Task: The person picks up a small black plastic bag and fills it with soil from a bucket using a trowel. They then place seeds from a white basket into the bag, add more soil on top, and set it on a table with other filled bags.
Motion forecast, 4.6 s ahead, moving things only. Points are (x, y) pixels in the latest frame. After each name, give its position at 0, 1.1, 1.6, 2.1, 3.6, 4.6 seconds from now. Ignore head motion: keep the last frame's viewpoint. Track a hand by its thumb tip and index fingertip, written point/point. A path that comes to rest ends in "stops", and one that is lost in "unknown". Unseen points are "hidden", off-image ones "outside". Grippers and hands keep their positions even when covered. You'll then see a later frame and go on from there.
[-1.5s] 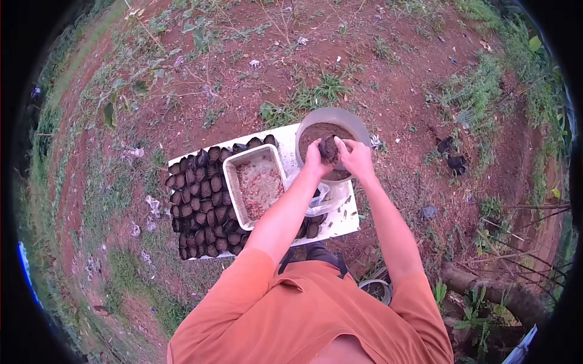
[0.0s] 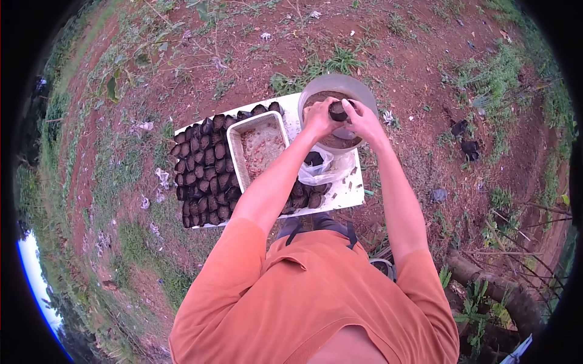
small black plastic bag: (338, 111) (306, 155) (318, 203) (338, 194) (334, 190) hidden
left hand: (345, 125)/(336, 101) (307, 168)/(307, 136) (308, 211)/(319, 181) (319, 206)/(320, 188) (317, 199)/(316, 183) (306, 165)/(307, 159)
right hand: (345, 103)/(346, 105) (305, 174)/(309, 143) (311, 211)/(324, 193) (335, 201)/(342, 186) (331, 200)/(354, 187) (319, 169)/(324, 161)

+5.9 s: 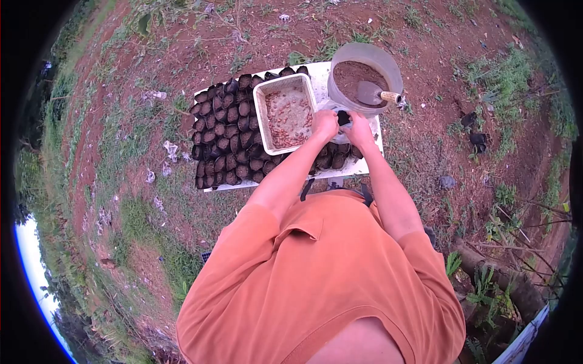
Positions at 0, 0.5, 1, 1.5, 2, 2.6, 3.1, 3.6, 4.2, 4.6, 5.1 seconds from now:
small black plastic bag: hidden (342, 119) (331, 118) (306, 103) (249, 150) (221, 163) (225, 168) (232, 173) (239, 173) (234, 162) (246, 168)
left hand: (337, 118)/(335, 113) (340, 122)/(334, 119) (331, 112)/(326, 117) (298, 99)/(300, 100) (239, 149)/(244, 155) (204, 162)/(209, 164) (225, 174)/(228, 175) (229, 184)/(225, 185) (231, 183)/(227, 177) (225, 173)/(220, 165) (243, 180)/(236, 171)
right hand: (342, 128)/(348, 112) (342, 130)/(347, 112) (338, 123)/(339, 116) (333, 113)/(344, 105) (256, 144)/(261, 148) (230, 162)/(234, 165) (227, 176)/(229, 179) (239, 176)/(245, 173) (252, 175)/(249, 167) (250, 160)/(243, 152) (259, 167)/(246, 157)

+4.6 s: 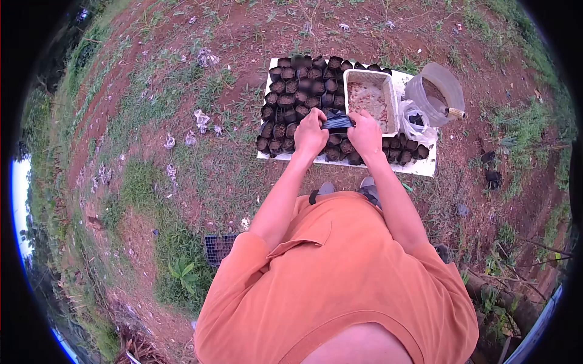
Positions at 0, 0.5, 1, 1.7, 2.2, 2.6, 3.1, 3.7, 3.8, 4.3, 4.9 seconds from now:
small black plastic bag: (337, 122) (345, 132) (351, 128) (361, 117) (379, 108) (413, 99) (421, 101) (422, 99) (420, 93) (417, 87) (417, 88)
trowel with wooden handle: (445, 110) (445, 110) (445, 110) (445, 110) (445, 110) (445, 110) (445, 110) (445, 110) (443, 106) (443, 98) (432, 103)
left hand: (323, 131)/(321, 120) (335, 145)/(330, 134) (343, 134)/(343, 124) (352, 121)/(347, 114) (391, 128)/(378, 92) (418, 117)/(403, 89) (408, 90)/(419, 97) (412, 87)/(421, 92) (411, 85)/(419, 88) (406, 77)/(414, 82) (405, 80)/(412, 84)
right hand: (354, 125)/(348, 116) (361, 134)/(351, 121) (362, 132)/(355, 120) (371, 125)/(372, 118) (386, 100)/(384, 100) (421, 93)/(420, 89) (432, 97)/(431, 93) (450, 94)/(453, 88) (447, 104)/(452, 101) (452, 102)/(451, 106) (439, 108)/(443, 111)

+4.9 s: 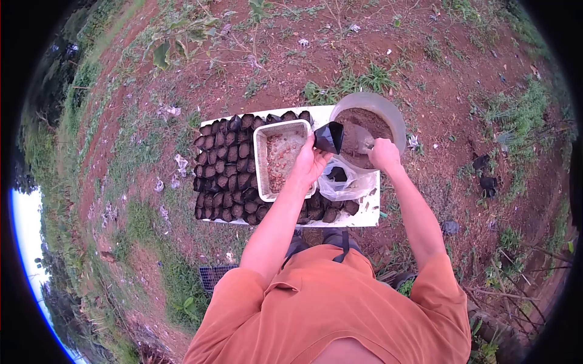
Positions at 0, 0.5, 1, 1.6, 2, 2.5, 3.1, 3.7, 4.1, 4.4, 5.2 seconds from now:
small black plastic bag: (329, 137) (344, 124) (358, 124) (358, 125) (362, 126) (356, 120) (357, 122) (369, 126) (369, 127) (368, 129) (361, 127)
trowel with wooden handle: (364, 143) (374, 143) (390, 147) (396, 144) (393, 133) (396, 121) (372, 146) stops
left hand: (308, 133)/(323, 133) (325, 114)/(337, 117) (346, 106)/(344, 113) (343, 110)/(351, 119) (347, 113)/(356, 118) (344, 116)/(353, 111) (344, 121)/(356, 116) (357, 118)/(368, 122) (359, 118)/(371, 123) (363, 123)/(373, 125) (357, 126)/(365, 124)
right hand: (370, 151)/(377, 152) (379, 149)/(385, 147) (397, 155)/(402, 152) (405, 151)/(410, 147) (405, 140)/(407, 134) (412, 132)/(416, 124) (375, 136)/(383, 136) (383, 118)/(385, 119) (382, 116)/(385, 118) (379, 114)/(384, 118) (383, 133)/(378, 141)

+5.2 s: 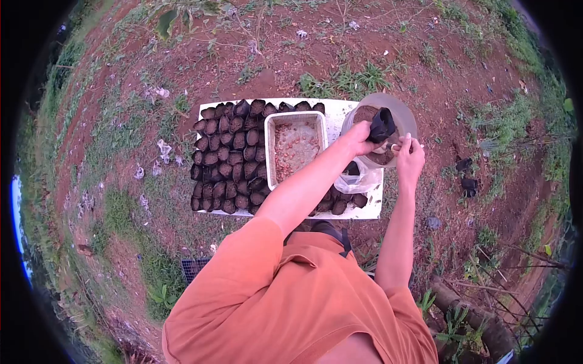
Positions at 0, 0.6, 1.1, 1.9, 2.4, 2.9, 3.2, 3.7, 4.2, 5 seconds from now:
small black plastic bag: (381, 126) (289, 150) (279, 158) (285, 159) (291, 159) (300, 157) (310, 142) (372, 112) stops
trowel with wooden handle: (392, 147) (392, 147) (392, 147) (392, 147) (392, 147) (392, 147) (392, 147) (381, 144) (398, 129) (380, 141)
left hand: (377, 125)/(384, 123) (283, 149)/(293, 147) (273, 159)/(282, 154) (277, 155)/(284, 154) (286, 156)/(295, 154) (294, 154)/(303, 152) (307, 141)/(318, 138) (368, 111)/(378, 108) (361, 110)/(371, 108) (362, 109)/(373, 109)
right hand: (407, 134)/(399, 141) (304, 177)/(305, 169) (300, 178)/(302, 173) (298, 169)/(300, 165) (286, 159)/(286, 155) (310, 151)/(313, 147) (384, 143)/(384, 142) (392, 146)/(392, 147) (404, 135)/(405, 137) (384, 145)/(390, 146)

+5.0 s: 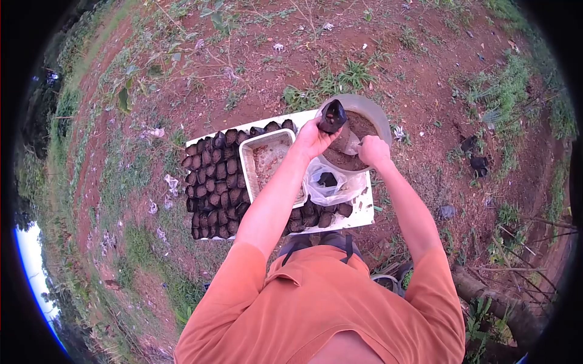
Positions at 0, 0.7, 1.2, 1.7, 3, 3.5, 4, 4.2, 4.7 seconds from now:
small black plastic bag: (332, 117) (338, 127) (345, 130) (348, 132) (345, 131) (347, 131) (343, 127) (342, 122) (338, 121)
trowel with wooden handle: (353, 145) (376, 138) (385, 134) (378, 129) (356, 150) (356, 150) (361, 144) (364, 133) (356, 145)
left hand: (323, 117)/(334, 114) (325, 127)/(330, 119) (332, 128)/(337, 125) (336, 126)/(343, 124) (333, 125)/(343, 121) (338, 122)/(349, 120) (333, 124)/(343, 121) (330, 119)/(340, 114) (326, 118)/(335, 113)
right hand: (358, 148)/(365, 148) (388, 143)/(393, 140) (401, 138)/(405, 134) (391, 130)/(399, 126) (352, 119)/(356, 121) (359, 123)/(361, 122) (366, 147)/(369, 149) (370, 138)/(373, 141) (363, 151)/(370, 149)

